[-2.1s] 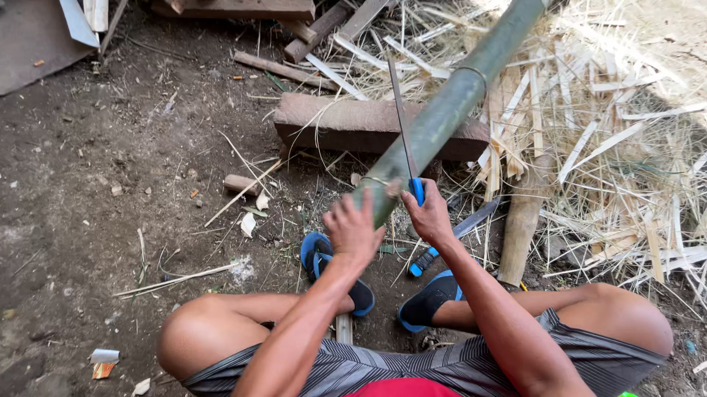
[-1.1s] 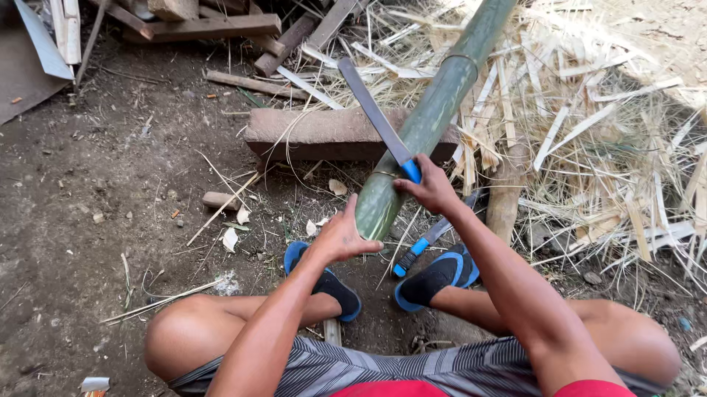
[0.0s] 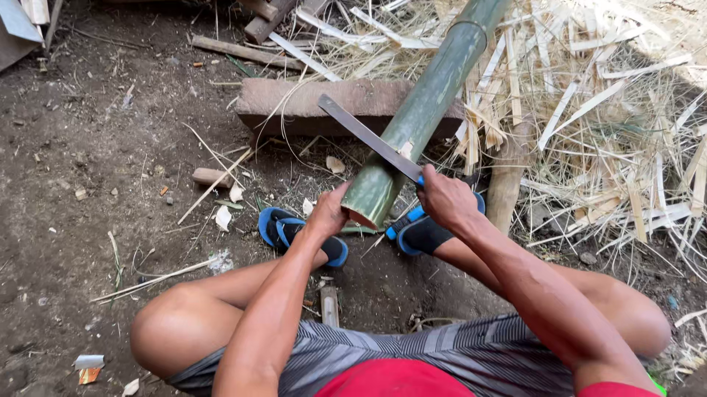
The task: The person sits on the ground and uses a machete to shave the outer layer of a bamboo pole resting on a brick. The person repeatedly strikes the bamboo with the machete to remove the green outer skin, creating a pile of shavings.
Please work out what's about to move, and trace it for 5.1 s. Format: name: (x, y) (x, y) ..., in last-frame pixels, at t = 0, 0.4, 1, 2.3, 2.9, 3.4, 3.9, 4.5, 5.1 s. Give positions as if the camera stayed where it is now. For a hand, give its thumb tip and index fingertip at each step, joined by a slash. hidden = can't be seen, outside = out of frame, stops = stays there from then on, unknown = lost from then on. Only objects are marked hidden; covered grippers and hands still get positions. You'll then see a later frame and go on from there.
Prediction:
machete with blue handle: (378, 143) (356, 169) (348, 181) (457, 96) (366, 161) (405, 132) (377, 153) (336, 214) (345, 194)
left hand: (350, 215)/(357, 193) (346, 215)/(352, 194) (345, 216)/(348, 200) (341, 213)/(342, 181) (336, 212)/(343, 186) (329, 214)/(336, 184) (343, 212)/(349, 202) (348, 211)/(353, 197) (347, 214)/(356, 197)
right hand: (418, 197)/(429, 187) (423, 199)/(424, 190) (413, 209)/(414, 202) (469, 149)/(485, 152) (399, 203)/(417, 200) (433, 174)/(448, 176) (405, 194)/(424, 195) (398, 219)/(417, 211) (405, 205)/(423, 200)

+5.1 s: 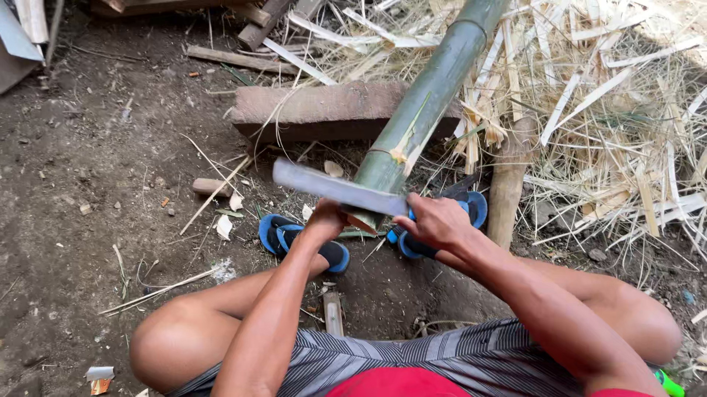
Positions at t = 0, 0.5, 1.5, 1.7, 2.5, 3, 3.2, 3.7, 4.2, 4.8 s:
machete with blue handle: (348, 192) (369, 166) (374, 153) (393, 133) (444, 118) (375, 146) (400, 128) (357, 185) (367, 173) (392, 157)
left hand: (351, 211)/(360, 194) (347, 215)/(354, 205) (353, 209)/(358, 200) (351, 212)/(358, 199) (338, 205)/(348, 189) (336, 202)/(340, 192) (339, 200)/(344, 189) (335, 199)/(343, 182) stops
right hand: (408, 201)/(427, 197) (424, 198)/(435, 194) (411, 183)/(429, 186) (412, 184)/(431, 187) (455, 174)/(472, 175) (405, 192)/(425, 191) (416, 174)/(437, 182) (407, 193)/(424, 182) (414, 195)/(431, 192) (422, 196)/(440, 196)

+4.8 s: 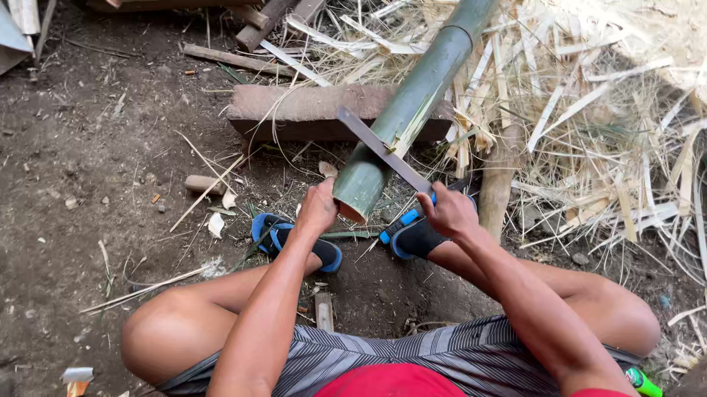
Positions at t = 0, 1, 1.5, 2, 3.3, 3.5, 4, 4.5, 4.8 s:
machete with blue handle: (389, 157) (361, 193) (382, 168) (444, 133) (428, 124) (392, 174) (411, 147) (393, 160) (378, 180)
left hand: (332, 194)/(339, 182) (327, 197)/(332, 177) (326, 193)/(331, 180) (327, 193)/(333, 174) (334, 192)/(338, 183) (336, 198)/(342, 197) (336, 204)/(340, 181) stops
right hand: (418, 196)/(435, 196) (414, 210)/(431, 205) (422, 192)/(445, 191) (458, 164)/(475, 174) (443, 175)/(460, 182) (439, 197)/(455, 192) (434, 196)/(455, 193) (436, 197)/(457, 200) (431, 211)/(448, 204)

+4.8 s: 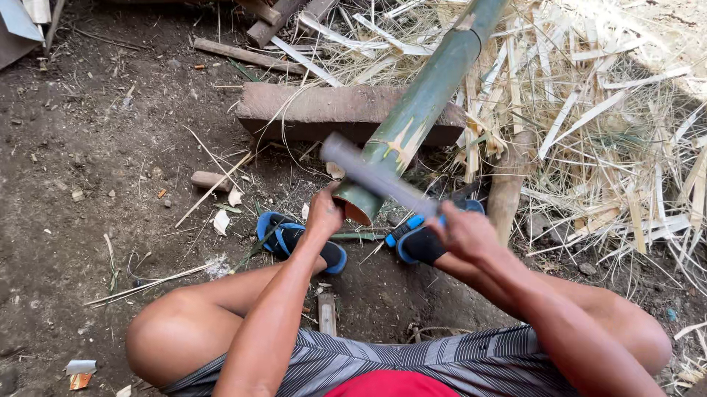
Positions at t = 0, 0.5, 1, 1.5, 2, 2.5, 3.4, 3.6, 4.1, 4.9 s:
green bamboo pole: (421, 106) (428, 104) (423, 103) (424, 104) (419, 104) (411, 99) stops
machete with blue handle: (384, 182) (473, 144) (417, 161) (409, 166) (445, 139) (392, 159) (441, 131) (370, 192) (375, 189) (408, 139)
left hand: (341, 202)/(344, 184) (340, 205)/(343, 181) (345, 207)/(344, 185) (343, 205)/(345, 186) (362, 191)/(337, 182) (365, 208)/(323, 171) (364, 205)/(321, 170) stops
right hand: (437, 214)/(453, 208) (469, 180)/(480, 192) (442, 193)/(451, 194) (452, 192)/(470, 192) (456, 183)/(475, 185) (426, 197)/(444, 199) (453, 170)/(464, 178) (422, 209)/(439, 206) (423, 209)/(443, 205) (427, 191)/(441, 194)

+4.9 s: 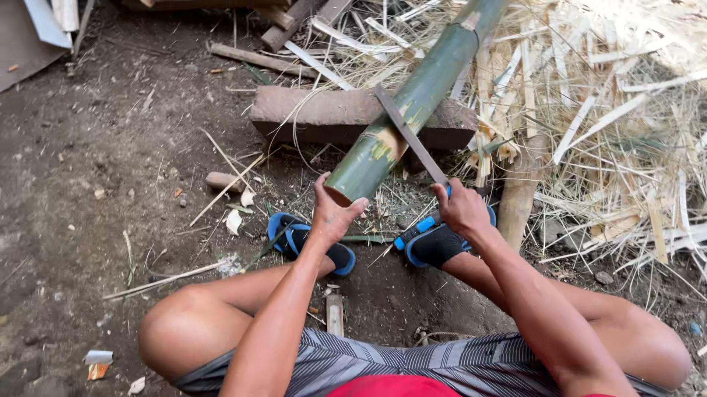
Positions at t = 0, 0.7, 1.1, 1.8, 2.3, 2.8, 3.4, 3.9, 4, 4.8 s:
machete with blue handle: (413, 140) (432, 150) (397, 164) (383, 177) (396, 163) (379, 185) (408, 154) (397, 188) (403, 170) (437, 135)
left hand: (365, 204)/(325, 174) (369, 200)/(338, 178) (370, 208)/(330, 173) (363, 201)/(323, 172) (362, 202)/(323, 176) (362, 200)/(325, 175) (365, 205)/(324, 173) (376, 213)/(334, 174) stops
right hand: (433, 192)/(447, 195) (451, 189)/(469, 191) (426, 205)/(443, 202) (427, 212)/(447, 208) (422, 215)/(439, 211) (428, 208)/(444, 203) (437, 198)/(452, 199) (444, 206)/(464, 204) (436, 210)/(455, 209) (450, 184)/(464, 192)

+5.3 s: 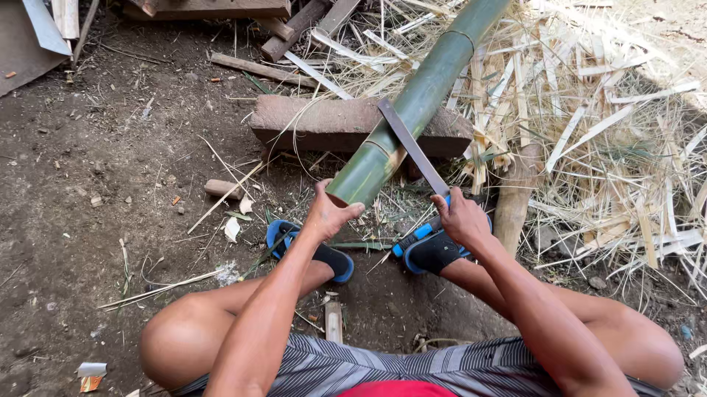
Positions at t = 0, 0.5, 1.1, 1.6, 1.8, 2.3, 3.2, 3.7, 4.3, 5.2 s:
machete with blue handle: (415, 151) (380, 183) (394, 178) (394, 166) (398, 165) (375, 187) (379, 189) (446, 135) (387, 183) (407, 170)
right hand: (435, 197)/(454, 201) (419, 218)/(437, 213) (440, 197)/(455, 199) (420, 209)/(436, 207) (427, 207)/(444, 209) (424, 212)/(440, 208) (421, 206)/(436, 205) (455, 178)/(466, 190) (427, 219)/(449, 215) (431, 208)/(449, 209)

